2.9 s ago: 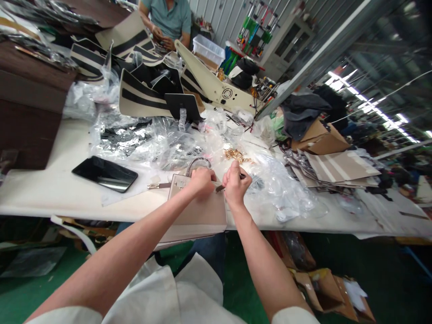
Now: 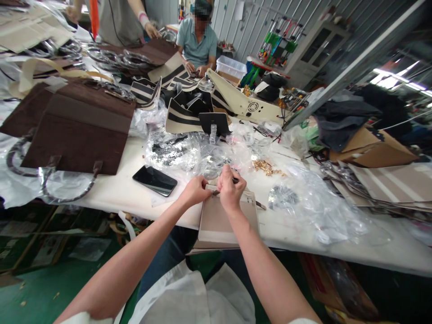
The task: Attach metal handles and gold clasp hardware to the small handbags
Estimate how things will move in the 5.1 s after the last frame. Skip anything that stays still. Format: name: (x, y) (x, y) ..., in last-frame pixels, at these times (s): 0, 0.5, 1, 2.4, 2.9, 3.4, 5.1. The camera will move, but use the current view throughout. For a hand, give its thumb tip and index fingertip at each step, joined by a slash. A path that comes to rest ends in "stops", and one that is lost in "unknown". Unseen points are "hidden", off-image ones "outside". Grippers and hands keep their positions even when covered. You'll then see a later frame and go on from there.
dark flat metal tool: (227, 186) (222, 187) (219, 181) hidden (223, 182) hidden hidden
right hand: (226, 166)/(223, 185) (222, 167)/(221, 186) (217, 162)/(218, 182) unknown

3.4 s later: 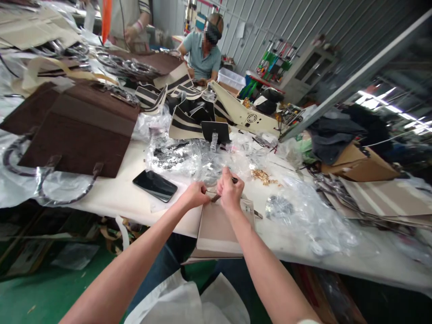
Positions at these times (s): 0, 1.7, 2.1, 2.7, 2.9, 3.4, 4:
dark flat metal tool: hidden hidden (233, 191) (223, 196) (223, 197) (224, 198) (247, 201)

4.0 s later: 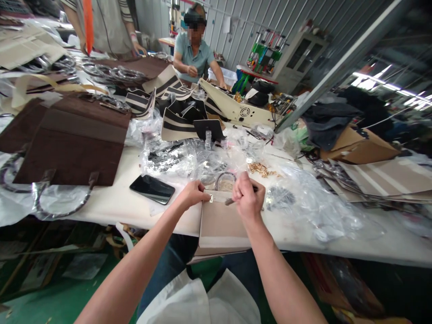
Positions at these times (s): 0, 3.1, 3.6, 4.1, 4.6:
dark flat metal tool: (241, 195) (224, 189) (270, 197) (267, 196) (263, 196)
right hand: (240, 175)/(239, 196) (231, 165)/(229, 186) (264, 169)/(272, 181) (266, 185)/(264, 182) (253, 201)/(251, 192)

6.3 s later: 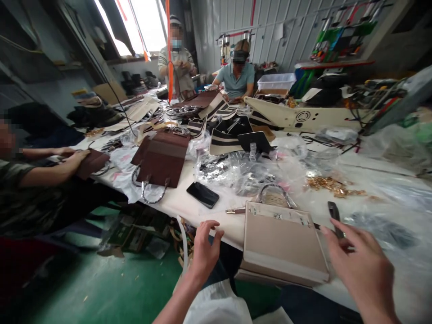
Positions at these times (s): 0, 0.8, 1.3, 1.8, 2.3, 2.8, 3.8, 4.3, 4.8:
long cream tape strip: (184, 243) (180, 257) (185, 251) (171, 260) (192, 273) (212, 270) (223, 230) stops
left hand: (220, 231)/(219, 227) (172, 221)/(180, 222) (177, 228)/(182, 225) (175, 229)/(174, 234) (234, 232)/(232, 231) (261, 246)/(263, 242) (273, 212)/(262, 216) (272, 215)/(262, 215) (267, 217)/(259, 219)
right hand: (326, 229)/(329, 220) (264, 231)/(261, 222) (260, 235)/(255, 227) (260, 238)/(256, 229) (252, 238)/(251, 222) (269, 241)/(265, 240) (287, 214)/(292, 203) (285, 215)/(284, 206) (277, 213)/(274, 214)

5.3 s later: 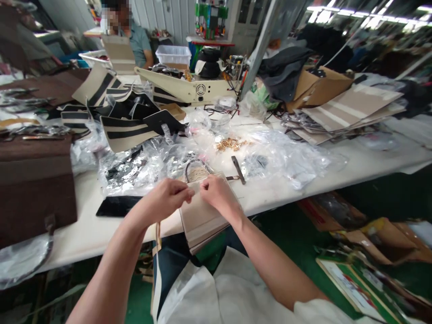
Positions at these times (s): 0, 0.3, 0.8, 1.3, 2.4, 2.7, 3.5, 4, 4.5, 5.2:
long cream tape strip: (158, 238) (153, 252) (169, 267) (181, 213) (188, 221) (187, 207) (186, 205) (186, 204) (192, 210) (188, 208)
left hand: (194, 190)/(186, 201) (170, 200)/(168, 214) (184, 236)/(194, 238) (187, 213)/(190, 227) (193, 213)/(198, 228) (191, 206)/(197, 216) stops
right hand: (203, 186)/(202, 192) (197, 198)/(194, 190) (197, 201)/(195, 191) (199, 203)/(196, 192) (192, 206)/(192, 210) (187, 192)/(186, 197) (185, 189)/(185, 193) (185, 190)/(181, 186) (186, 195)/(181, 198) (185, 194)/(189, 203)

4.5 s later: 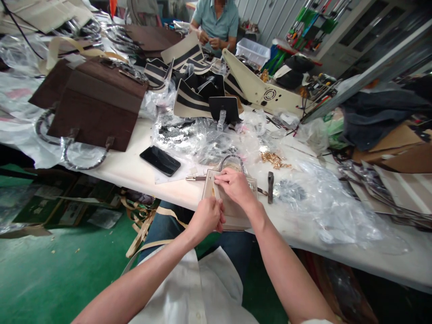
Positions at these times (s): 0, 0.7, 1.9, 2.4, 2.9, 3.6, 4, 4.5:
long cream tape strip: (216, 195) (215, 191) (191, 202) (212, 200) (238, 206) (252, 208) (241, 227) (243, 225)
right hand: (216, 180)/(212, 180) (216, 179)/(215, 188) (214, 198)/(209, 191) (239, 199)/(237, 190) (248, 208)/(247, 206) (264, 205)/(259, 207) (256, 183)/(254, 186) (255, 182)/(252, 187)

